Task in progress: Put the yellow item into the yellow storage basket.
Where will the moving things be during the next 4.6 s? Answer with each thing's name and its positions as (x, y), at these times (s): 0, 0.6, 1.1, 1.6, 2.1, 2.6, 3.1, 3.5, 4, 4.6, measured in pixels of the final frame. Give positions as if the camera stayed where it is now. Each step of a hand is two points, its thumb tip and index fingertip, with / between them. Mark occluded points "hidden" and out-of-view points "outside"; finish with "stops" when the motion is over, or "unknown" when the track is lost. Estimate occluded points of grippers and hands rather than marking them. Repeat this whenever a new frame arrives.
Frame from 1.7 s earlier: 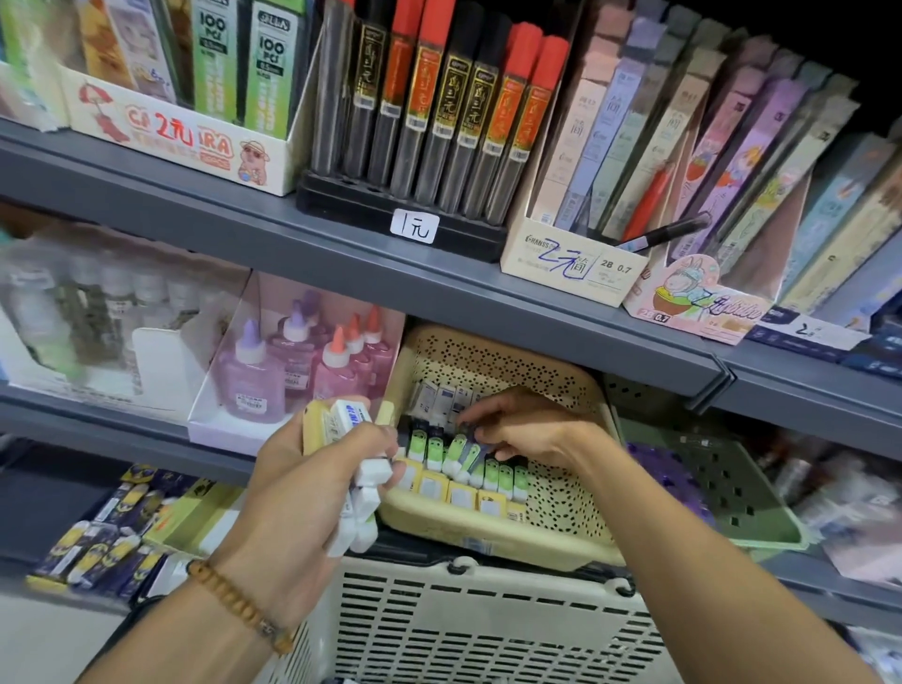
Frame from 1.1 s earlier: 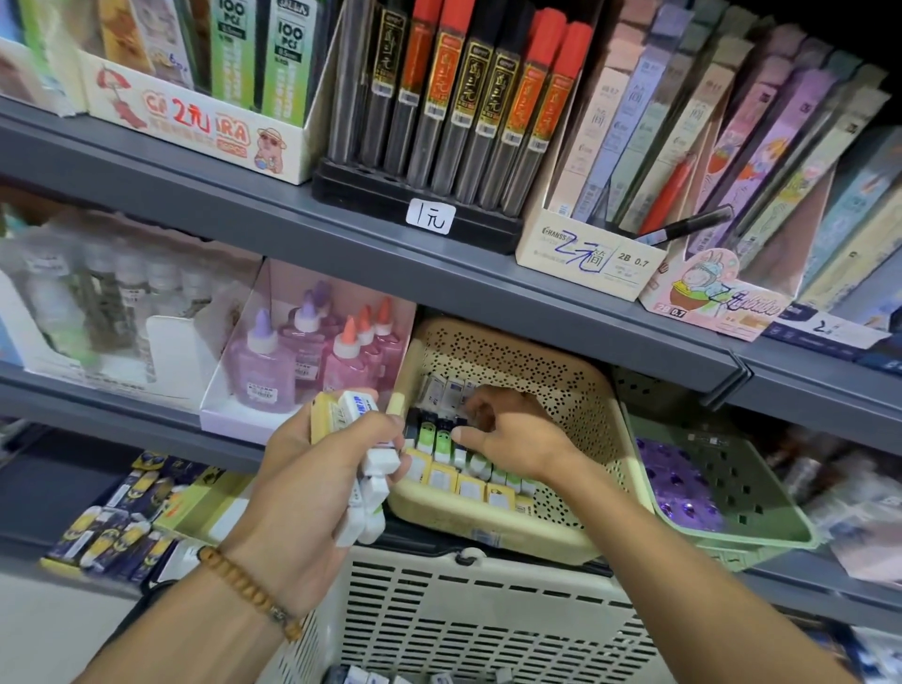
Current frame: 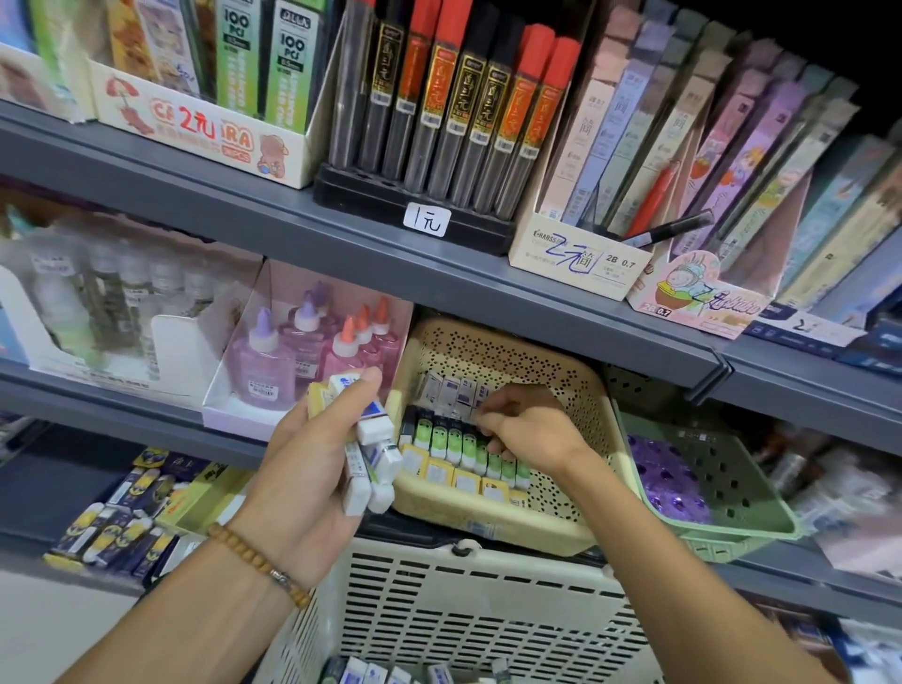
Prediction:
bunch of assorted erasers: (365, 451) (362, 456) (370, 457) (380, 448) (381, 490) (379, 521) (380, 533) (387, 506) (426, 466) (551, 415)
white and blue eraser: hidden (454, 430) (512, 406) hidden hidden hidden hidden hidden hidden hidden
white and blue eraser: (369, 413) (371, 426) (396, 433) (417, 440) (529, 413) hidden hidden hidden hidden hidden
yellow eraser: (317, 401) (316, 412) (353, 410) (371, 418) (395, 418) (408, 423) (530, 440) (518, 494) stops
left hand: (389, 372)/(364, 407) (390, 385)/(381, 397) (408, 398)/(416, 405) (422, 411)/(405, 402) (403, 409)/(404, 442) (418, 410)/(414, 389) (423, 405)/(427, 406) (387, 392)/(389, 394) (422, 422)/(431, 404) (433, 436)/(440, 417)
right hand: (478, 415)/(479, 415) (467, 425)/(460, 423) (519, 387)/(520, 387) (444, 366)/(438, 386) (544, 391)/(534, 394) (494, 361)/(489, 369) (535, 424)/(531, 424) (521, 450)/(520, 471) (427, 487)/(421, 451) (571, 403)/(561, 396)

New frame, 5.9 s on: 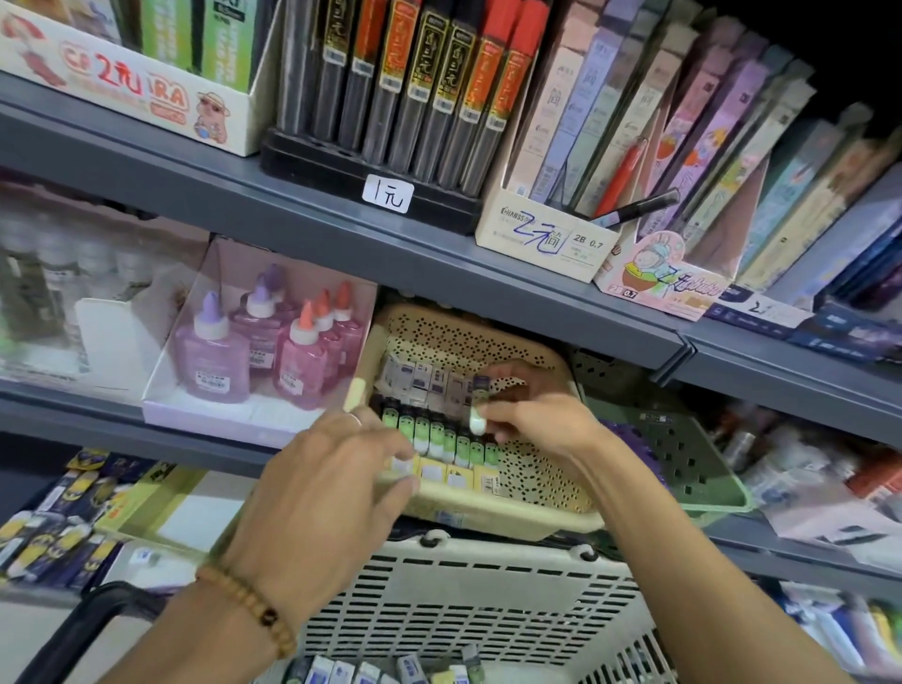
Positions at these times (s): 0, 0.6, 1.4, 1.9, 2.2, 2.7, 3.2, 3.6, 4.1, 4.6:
green and black eraser: (479, 409) (463, 448) (488, 450) (488, 450) (488, 450) (488, 450) (488, 450) (488, 450) (488, 450) hidden
bunch of mostly white erasers: hidden hidden hidden hidden hidden outside outside outside (450, 682) (320, 497)
white and blue eraser: hidden hidden hidden hidden hidden hidden hidden (520, 676) (555, 613) (433, 391)
yellow eraser: hidden hidden hidden hidden hidden outside outside (546, 669) (611, 600) (462, 372)
yellow eraser: hidden hidden hidden hidden hidden hidden hidden hidden outside (365, 502)
green and black eraser: hidden hidden hidden hidden hidden hidden hidden hidden (483, 645) (352, 456)
left hand: (429, 478)/(426, 452) (416, 493)/(411, 478) (396, 658)/(366, 623) outside/(377, 669) outside/(377, 671) outside outside outside (476, 630)/(495, 616) (340, 435)/(385, 423)
right hand: (478, 416)/(473, 383) (457, 422)/(453, 414) (504, 639)/(495, 661) outside outside/(438, 676) outside outside (517, 664)/(500, 645) (547, 614)/(545, 563) (429, 390)/(433, 378)

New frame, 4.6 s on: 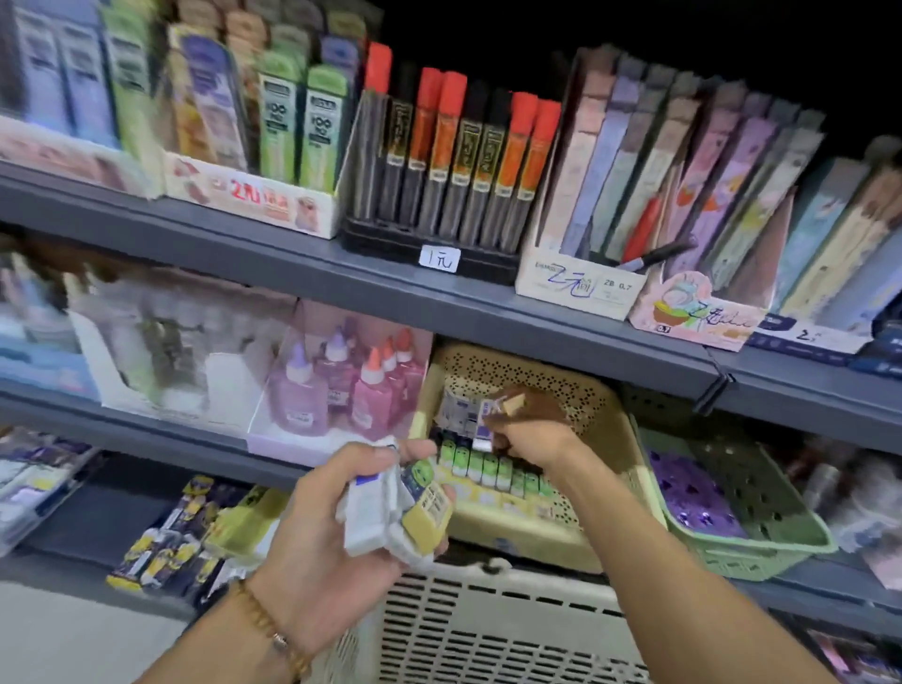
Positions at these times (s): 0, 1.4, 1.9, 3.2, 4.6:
bunch of mostly white erasers: (392, 511) (371, 469) (377, 470) (391, 477) (415, 472)
yellow eraser: (513, 405) (458, 471) hidden hidden hidden
yellow eraser: (428, 516) (404, 466) (431, 458) hidden hidden
green and black eraser: (417, 477) (393, 434) (407, 440) (532, 441) hidden
green and black eraser: hidden hidden hidden (430, 476) (538, 468)
left hand: (408, 458)/(443, 450) (375, 410)/(414, 408) (393, 428)/(427, 405) (412, 439)/(437, 419) (439, 441)/(443, 419)
right hand: (482, 422)/(486, 411) (463, 475)/(455, 452) (415, 485)/(418, 431) (534, 425)/(520, 408) (532, 463)/(533, 445)

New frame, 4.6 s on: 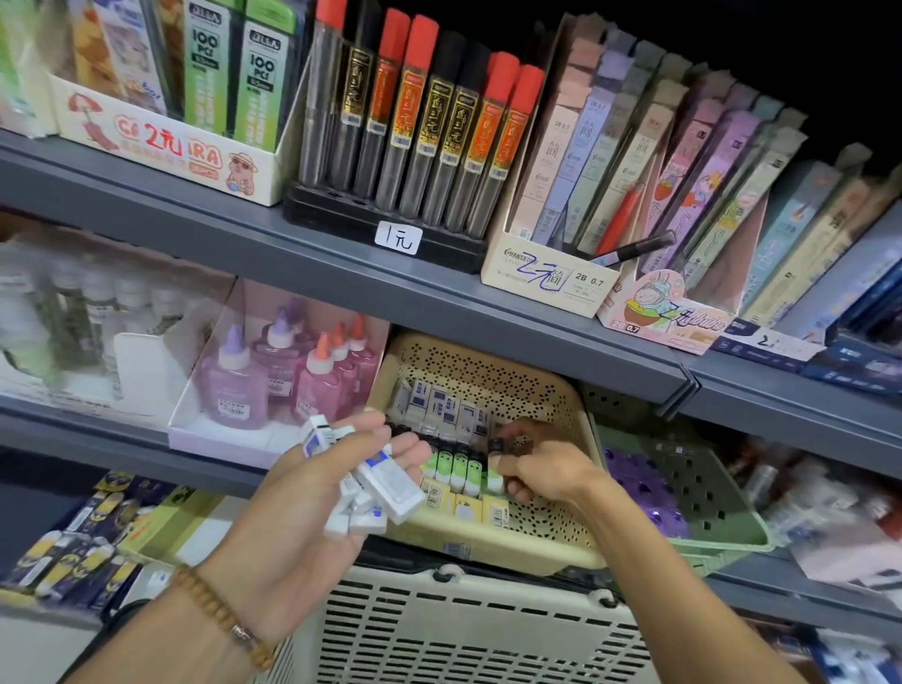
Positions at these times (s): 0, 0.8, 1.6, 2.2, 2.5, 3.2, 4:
bunch of mostly white erasers: (359, 477) (344, 457) (348, 447) (355, 459) (351, 449) (378, 477) (366, 504)
white and blue eraser: (390, 484) (386, 442) (495, 436) hidden hidden hidden hidden
white and blue eraser: hidden hidden (404, 452) (478, 421) (477, 406) hidden hidden
pair of white and blue erasers: hidden hidden hidden hidden hidden (402, 461) (468, 444)
left hand: (388, 444)/(395, 417) (374, 437)/(380, 402) (384, 431)/(388, 400) (402, 452)/(404, 447) (398, 448)/(394, 443) (418, 481)/(408, 458) (410, 492)/(414, 457)
right hand: (489, 462)/(491, 443) (371, 450)/(364, 454) (364, 476)/(371, 445) (475, 435)/(479, 435) (466, 405)/(478, 425) (400, 446)/(388, 448) (467, 428)/(466, 430)

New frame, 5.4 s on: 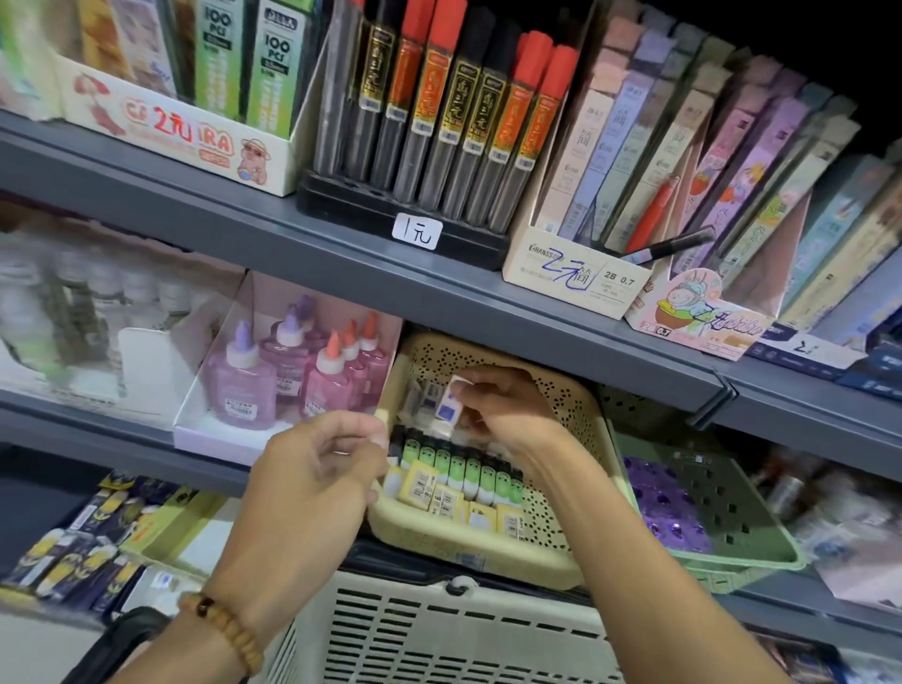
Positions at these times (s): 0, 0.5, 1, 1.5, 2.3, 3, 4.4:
bunch of mostly white erasers: (451, 405) (421, 392) (425, 385) stops
yellow eraser: hidden hidden hidden hidden outside outside (522, 466)
left hand: (381, 445)/(393, 435) (348, 444)/(362, 438) (383, 523)/(399, 515) outside outside outside (373, 504)/(414, 459)
right hand: (452, 388)/(448, 377) (409, 409)/(421, 383) (488, 404)/(471, 400) outside outside outside (507, 474)/(501, 474)

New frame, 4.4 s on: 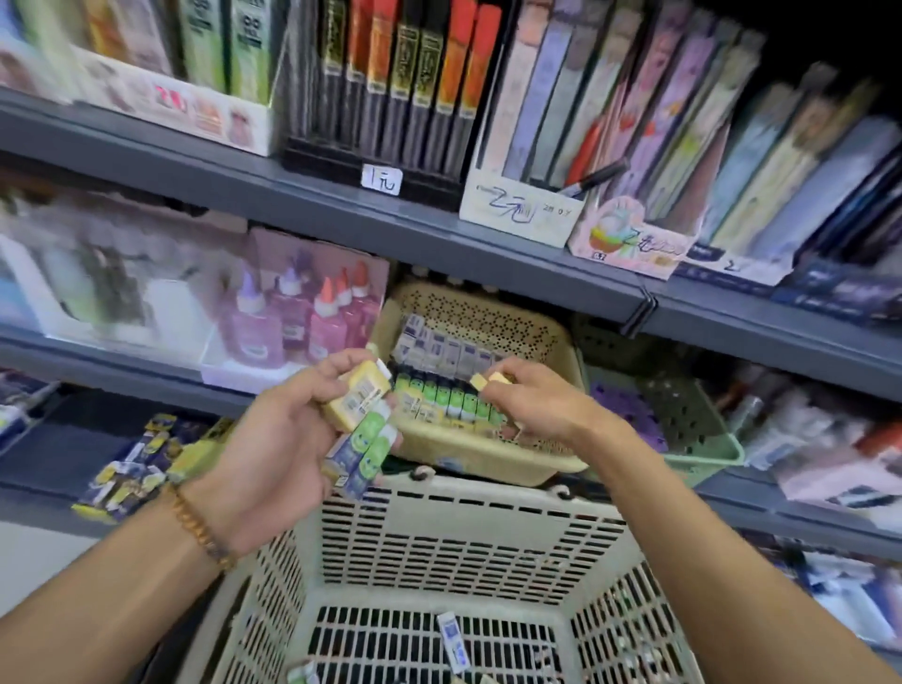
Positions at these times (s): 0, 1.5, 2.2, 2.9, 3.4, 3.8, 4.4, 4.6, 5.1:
yellow eraser: (489, 382) (476, 426) (482, 429) (477, 429) (474, 430) (474, 430) (474, 430) (474, 430) hidden
pair of green erasers: (361, 451) (324, 394) (353, 408) (381, 386) (459, 380) (404, 370) hidden hidden hidden
yellow eraser with barcode: (357, 394) (312, 344) (343, 357) (343, 367) (333, 362) (350, 360) (456, 364) (514, 420) hidden
yellow eraser: hidden hidden hidden (359, 414) (327, 415) (327, 414) (342, 416) (359, 409) (375, 400)
white eraser: hidden hidden hidden hidden (310, 392) (326, 357) (348, 361) (355, 357) (357, 354)
left hand: (353, 394)/(387, 366) (311, 337)/(341, 315) (338, 352)/(379, 321) (347, 357)/(390, 342) (331, 358)/(353, 357) (343, 357)/(352, 351) (351, 355)/(364, 361) (359, 358)/(371, 355) (359, 354)/(377, 341)
right hand: (477, 390)/(473, 390) (436, 362)/(452, 377) (482, 420)/(483, 425) (366, 395)/(365, 369) (462, 357)/(455, 363) (406, 373)/(410, 362) (460, 346)/(456, 346) (514, 400)/(512, 408) (407, 382)/(428, 409)

